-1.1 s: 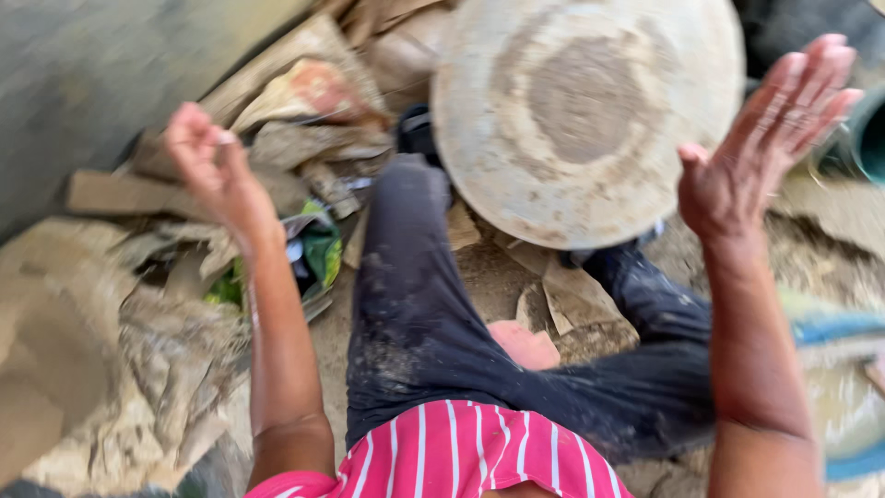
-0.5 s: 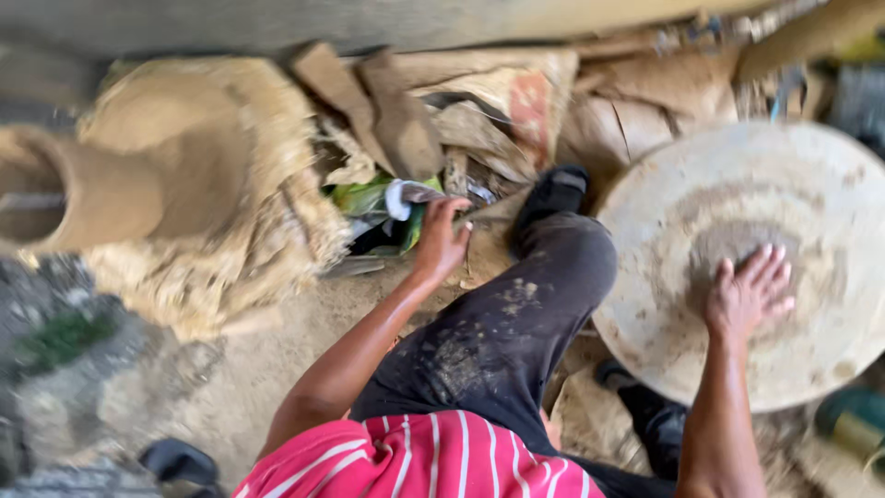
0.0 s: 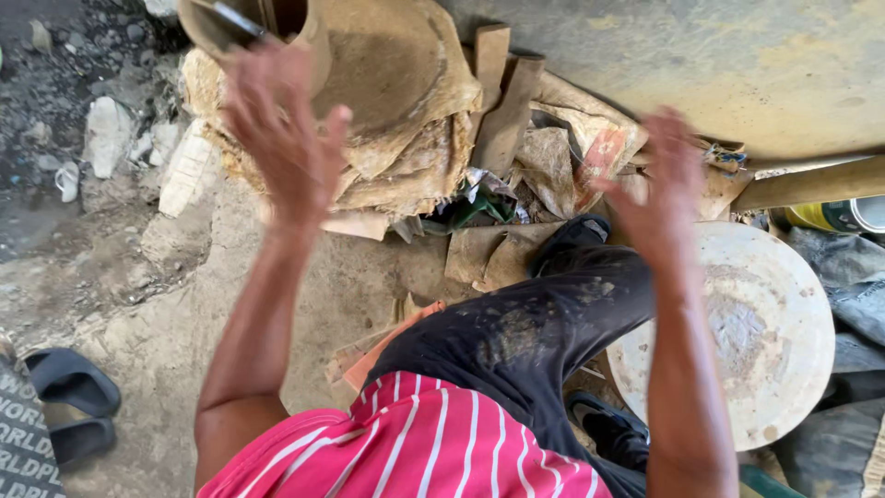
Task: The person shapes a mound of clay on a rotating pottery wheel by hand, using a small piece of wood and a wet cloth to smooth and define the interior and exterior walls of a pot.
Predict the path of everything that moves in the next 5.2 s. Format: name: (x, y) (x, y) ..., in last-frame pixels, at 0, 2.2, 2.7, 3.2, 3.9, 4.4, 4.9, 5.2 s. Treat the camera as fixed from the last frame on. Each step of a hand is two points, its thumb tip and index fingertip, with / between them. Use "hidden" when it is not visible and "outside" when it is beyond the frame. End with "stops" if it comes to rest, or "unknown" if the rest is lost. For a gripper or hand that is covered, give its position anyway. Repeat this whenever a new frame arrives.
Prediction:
square woven sack mat: (366, 62) hidden (678, 89) (538, 130) (552, 129) (696, 234) outside (791, 332)
stack of small sack mats: (371, 83) hidden (672, 100) (518, 140) (543, 127) stops
clay cylinder holding tools: (263, 28) (321, 9) (325, 2) outside outside (343, 10) hidden hidden
left hand: (351, 116)/(306, 67) (306, 91)/(288, 64) (298, 89)/(281, 66) (304, 67)/(284, 40) (314, 55)/(284, 33) (314, 48)/(301, 18) (690, 144)/(706, 122) (758, 264)/(766, 240)

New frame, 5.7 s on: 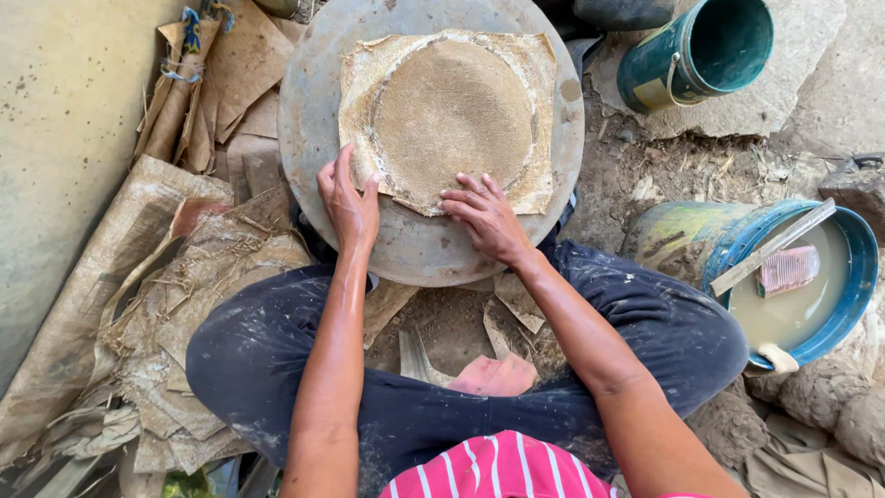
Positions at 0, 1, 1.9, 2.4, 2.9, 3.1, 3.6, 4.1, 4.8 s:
round gray pottery wheel: (431, 131) (437, 136) (441, 123) (362, 102) (445, 78) stops
square woven sack mat: (448, 119) (444, 123) (449, 115) (445, 88) stops
lump of brown clay: (781, 380) (781, 380) (781, 380) (781, 380) (781, 380) (781, 380) (616, 314) (617, 314) (610, 315)
left hand: (375, 183)/(349, 145) (333, 188)/(341, 155) (371, 181)/(345, 152) (291, 152)/(278, 113) (538, 199)/(570, 176) (567, 258)/(585, 240) (497, 269)/(497, 251) (580, 269)/(581, 259) (579, 303)/(585, 299)
right hand: (461, 216)/(442, 205) (392, 121)/(403, 67) (401, 144)/(413, 94) (692, 265)/(725, 214) (744, 468)/(734, 447) (718, 388)/(707, 372) (666, 319)/(659, 319) (652, 318)/(644, 318) (643, 306)/(633, 303)

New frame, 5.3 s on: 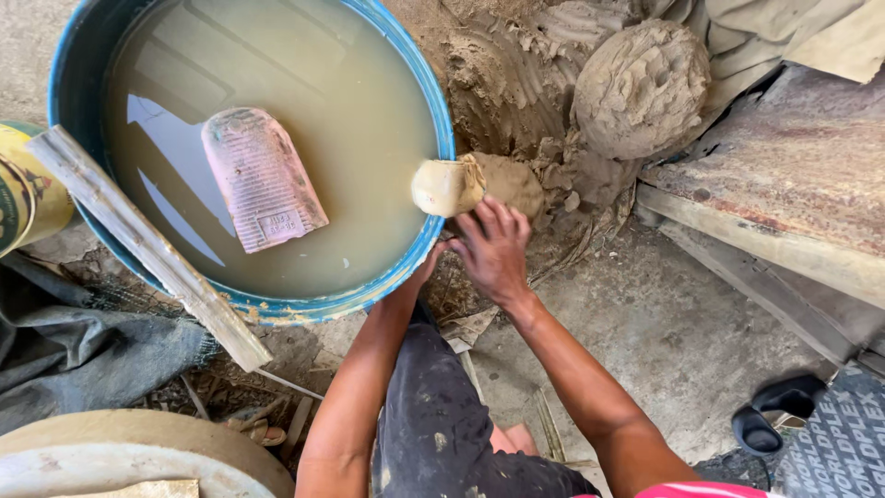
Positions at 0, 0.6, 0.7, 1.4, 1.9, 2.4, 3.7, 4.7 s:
round gray pottery wheel: (124, 470) (124, 470) (124, 470) (124, 470) (124, 470) (124, 470) (144, 404) (158, 404)
lump of brown clay: (495, 201) (506, 231) (515, 251) outside outside outside outside outside
left hand: (452, 236)/(438, 212) (489, 227)/(458, 186) (521, 273)/(491, 219) outside outside outside (234, 468)/(246, 456) (279, 443)/(304, 409)
right hand: (462, 227)/(469, 201) (542, 221)/(543, 204) (563, 248)/(550, 229) (481, 351)/(458, 298) outside outside outside outside

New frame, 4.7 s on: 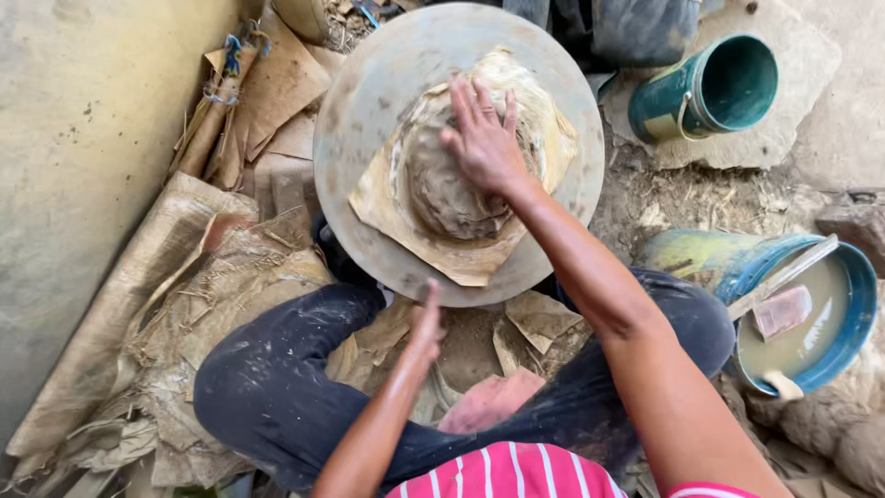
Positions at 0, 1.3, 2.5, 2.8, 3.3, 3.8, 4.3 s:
lump of brown clay: (463, 169) (478, 227) (478, 227) (478, 227) (478, 227) (478, 227) (472, 150)
left hand: (422, 271)/(415, 273) outside outside outside outside (479, 323)/(482, 297) (450, 84)/(438, 41)
right hand: (438, 105)/(455, 50) outside/(768, 496) outside outside/(699, 485) outside (746, 389)/(785, 355) (475, 156)/(531, 86)

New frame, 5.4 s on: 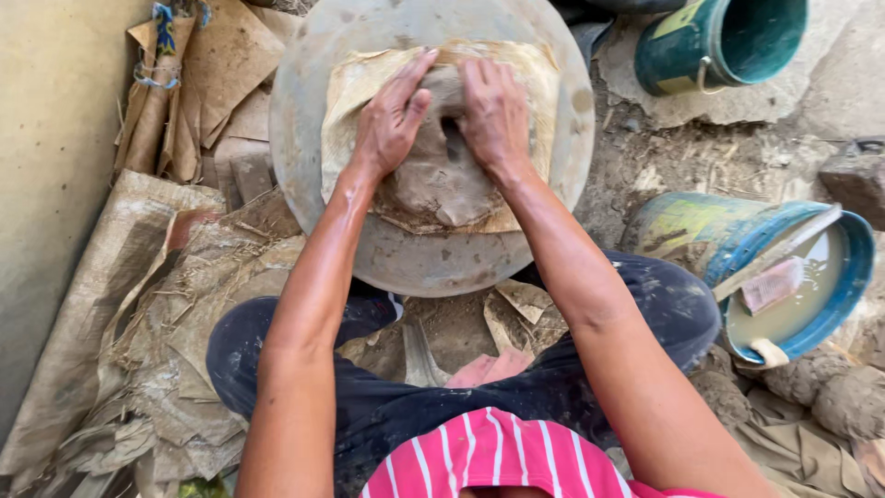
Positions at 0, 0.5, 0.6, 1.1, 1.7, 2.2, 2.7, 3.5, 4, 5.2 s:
round gray pottery wheel: (431, 133) (432, 138) (437, 160) (435, 164) (433, 139) (442, 138) (438, 148) (430, 151) (437, 146) (443, 178)
lump of brown clay: (442, 141) (439, 136) (435, 158) (436, 169) (434, 157) (446, 156) (451, 169) (443, 169) (452, 160) (446, 191)
left hand: (429, 105)/(430, 63) (405, 163)/(376, 123) (387, 153)/(360, 114) (395, 135)/(399, 100) (388, 109)/(380, 54) (393, 143)/(384, 103) (415, 125)/(411, 80) (392, 146)/(388, 101) (400, 157)/(372, 116) (369, 195)/(345, 148)
right hand: (454, 122)/(463, 62) (457, 112)/(453, 50) (453, 126)/(455, 47) (442, 146)/(445, 65) (442, 129)/(445, 60) (451, 114)/(442, 49) (447, 130)/(437, 80) (438, 153)/(442, 98) (443, 135)/(436, 68) (446, 103)/(421, 44)

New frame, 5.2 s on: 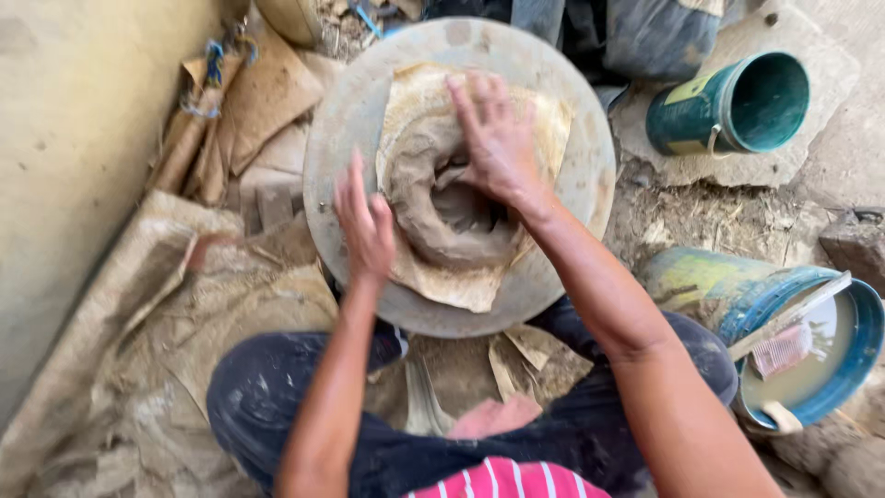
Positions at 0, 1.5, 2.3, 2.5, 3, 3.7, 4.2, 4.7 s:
round gray pottery wheel: (459, 177) (453, 163) (445, 164) (454, 166) (448, 182) (450, 176) (442, 190) (442, 195)
lump of brown clay: (459, 191) (454, 180) (454, 185) (461, 188) (461, 201) (462, 187) (456, 196) (445, 208)
left hand: (390, 181)/(370, 136) (396, 176)/(388, 135) (408, 176)/(405, 141) (411, 194)/(395, 159) (432, 166)/(425, 125) (408, 164)/(395, 120) (385, 216)/(359, 180) (409, 308)/(346, 306)
right hand: (470, 106)/(455, 47) (456, 124)/(451, 52) (454, 161)/(453, 85) (453, 147)/(447, 80) (459, 150)/(439, 93) (485, 131)/(466, 83) (487, 147)/(470, 85) (474, 232)/(450, 221)

